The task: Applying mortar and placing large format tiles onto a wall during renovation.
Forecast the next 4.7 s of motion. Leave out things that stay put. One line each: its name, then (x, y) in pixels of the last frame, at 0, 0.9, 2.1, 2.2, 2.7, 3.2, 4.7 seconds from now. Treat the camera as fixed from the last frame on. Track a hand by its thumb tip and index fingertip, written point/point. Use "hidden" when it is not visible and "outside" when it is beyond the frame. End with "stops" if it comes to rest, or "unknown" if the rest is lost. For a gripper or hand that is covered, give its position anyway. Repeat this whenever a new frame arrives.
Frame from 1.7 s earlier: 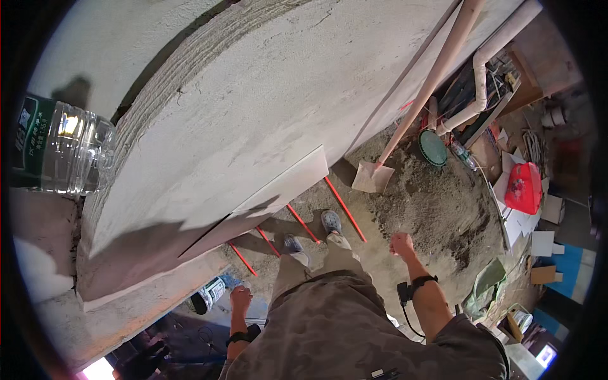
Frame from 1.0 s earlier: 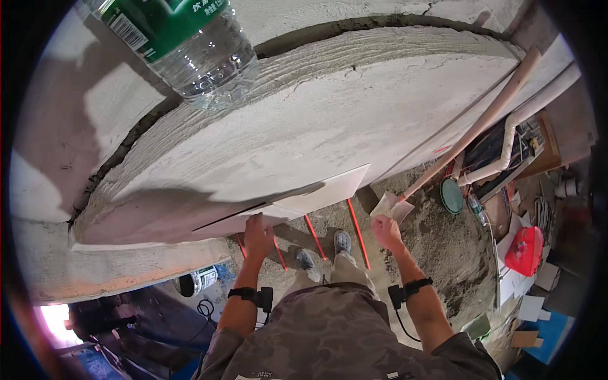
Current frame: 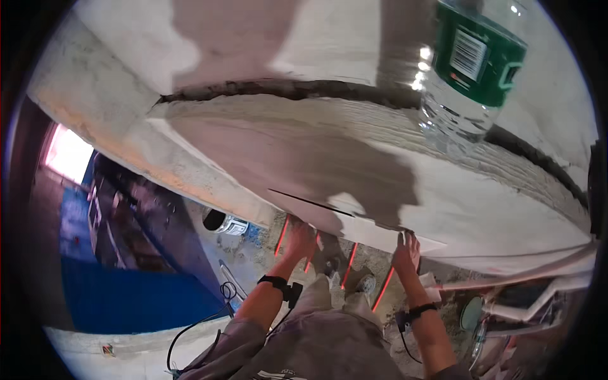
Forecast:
large pale ceramic tile: (389, 237) (387, 242) hidden hidden hidden hidden (342, 311)
large pale ceramic tile: (306, 213) (304, 217) (326, 263) (324, 266) (312, 272) (306, 296) (262, 312)
left hand: (313, 238)/(308, 224) (320, 225)/(319, 219) (295, 260)/(296, 257) (288, 265)/(291, 262) (286, 283)/(289, 280) (281, 304)/(282, 301) (252, 326)/(249, 327)
right hand: (399, 249)/(402, 234) (403, 252)/(413, 236) (405, 282)/(407, 282) (402, 288)/(404, 287) (395, 305)/(398, 303) (373, 359)/(375, 356) (342, 333)/(354, 333)

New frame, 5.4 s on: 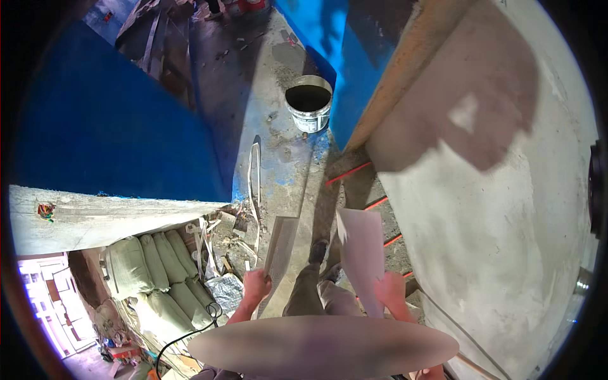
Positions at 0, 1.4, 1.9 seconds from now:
large pale ceramic tile: (363, 255) (300, 239) (293, 241)
large pale ceramic tile: (279, 256) (269, 233) (267, 223)
left hand: (268, 279)/(264, 278) (262, 260)/(259, 261) (266, 253)/(259, 256)
right hand: (375, 279)/(383, 281) (305, 250)/(311, 255) (294, 254)/(300, 258)

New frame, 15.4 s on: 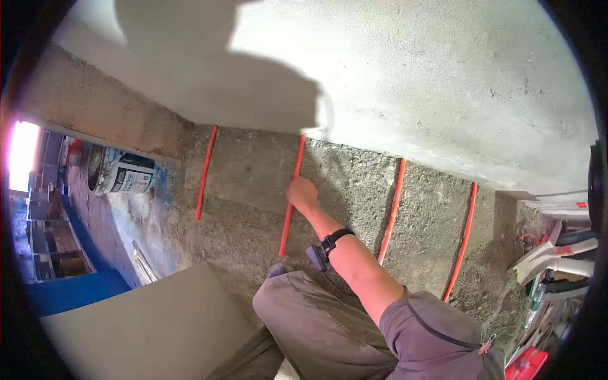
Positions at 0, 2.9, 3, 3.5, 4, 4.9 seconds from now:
right hand: (292, 185)/(295, 187) (203, 202)/(202, 199) (174, 242)/(179, 240) unknown

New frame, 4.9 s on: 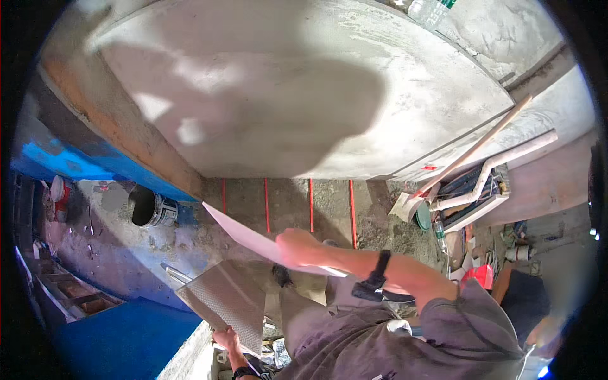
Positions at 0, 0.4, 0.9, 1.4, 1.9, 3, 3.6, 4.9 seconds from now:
large pale ceramic tile: (261, 245) (323, 189) (372, 166) (374, 162) (366, 156) stops
large pale ceramic tile: (228, 302) (245, 289) (310, 256) (323, 237) (322, 235) (327, 239) stops
left hand: (228, 328)/(226, 330) (244, 317)/(242, 317) (315, 285)/(311, 286) (341, 268)/(341, 271) (344, 269)/(344, 269) (352, 270)/(351, 269) stops
right hand: (290, 254)/(287, 251) (372, 194)/(369, 191) (397, 168)/(395, 165) (395, 163)/(396, 161) (392, 157)/(393, 155) (387, 151)/(389, 149) stops

